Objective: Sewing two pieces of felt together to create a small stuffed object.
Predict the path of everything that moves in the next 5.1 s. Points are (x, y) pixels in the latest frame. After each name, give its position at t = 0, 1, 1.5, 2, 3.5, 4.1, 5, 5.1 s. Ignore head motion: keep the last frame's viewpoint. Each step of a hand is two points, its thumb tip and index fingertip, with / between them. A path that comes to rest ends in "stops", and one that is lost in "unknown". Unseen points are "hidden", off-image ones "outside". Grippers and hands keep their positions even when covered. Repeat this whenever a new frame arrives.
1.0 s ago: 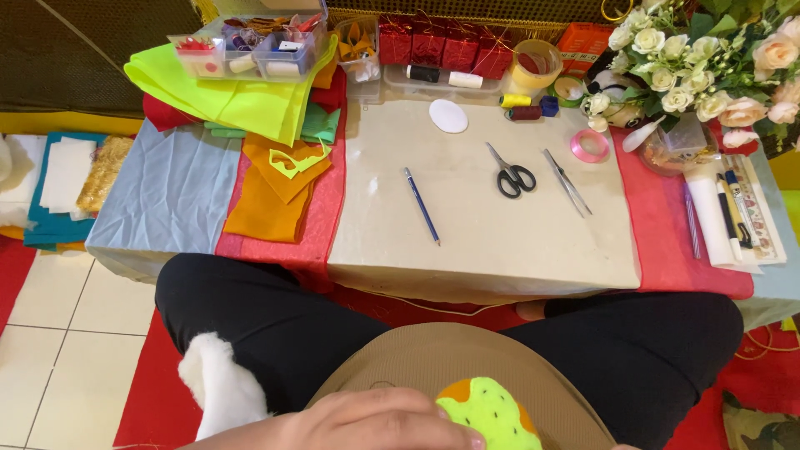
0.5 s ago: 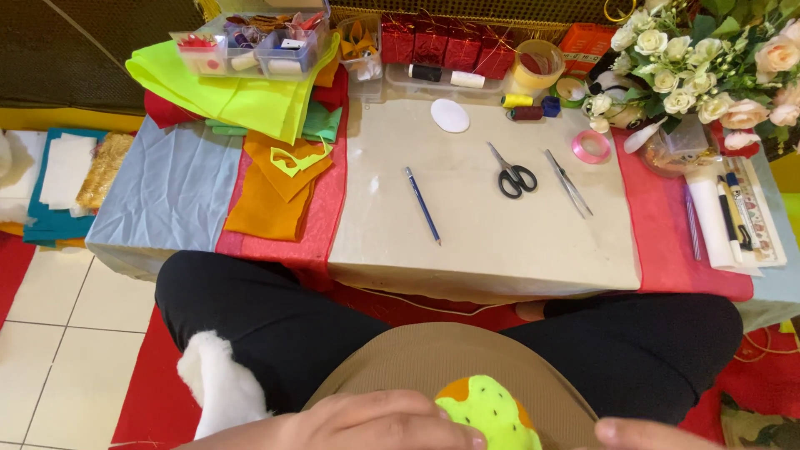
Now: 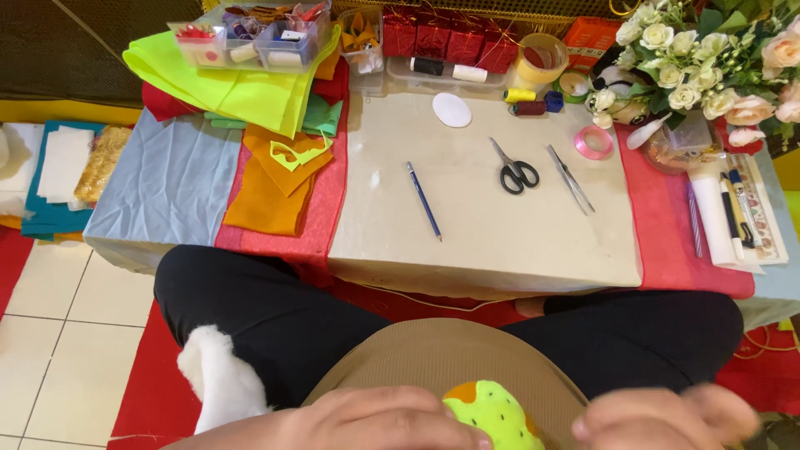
orange and neon yellow stuffed felt piece: (492, 424) (486, 419) (484, 411) (488, 418) (484, 412) (491, 402) (511, 397) (511, 396)
left hand: outside/(470, 440) outside/(471, 441) outside/(477, 438) outside/(479, 442) outside/(440, 432) (451, 449)/(435, 424) (462, 427)/(461, 420) (462, 426)/(462, 419)
right hand: (675, 432)/(647, 439) (628, 377)/(635, 417) unknown

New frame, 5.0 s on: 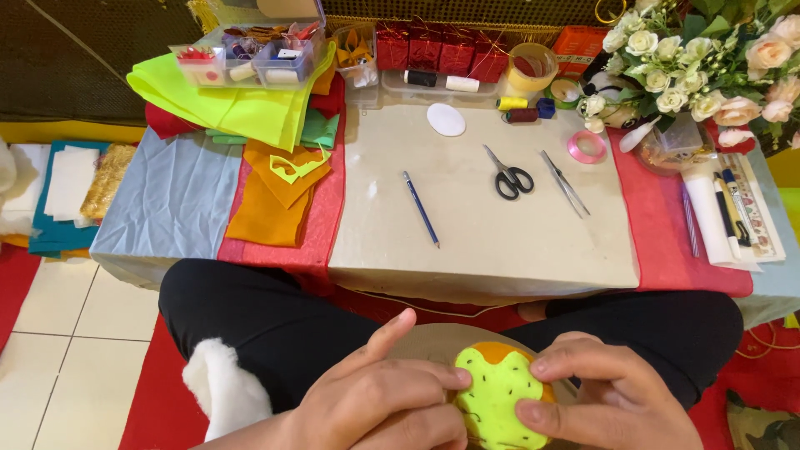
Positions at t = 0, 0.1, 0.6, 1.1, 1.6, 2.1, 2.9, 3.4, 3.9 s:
orange and neon yellow stuffed felt piece: (502, 395) (503, 394) (504, 389) (508, 377) (519, 371) (517, 376) (524, 358) (532, 355) (516, 374)
sewing needle with dark thread: hidden hidden hidden hidden (475, 425) hidden hidden (491, 396) hidden
left hand: (454, 425)/(453, 419) (455, 424)/(453, 418) (444, 423)/(456, 409) (472, 396)/(454, 385) (454, 407)/(439, 391) (483, 404)/(478, 396) (485, 436)/(440, 337) (462, 409)/(465, 400) (461, 438)/(457, 431)
right hand: (529, 430)/(528, 409) (531, 433)/(529, 413) (532, 431)/(534, 407) (522, 426)/(527, 388) (534, 432)/(546, 393) (529, 428)/(546, 400) (521, 397)/(540, 388) (526, 380)/(526, 386) (513, 415)/(514, 406)

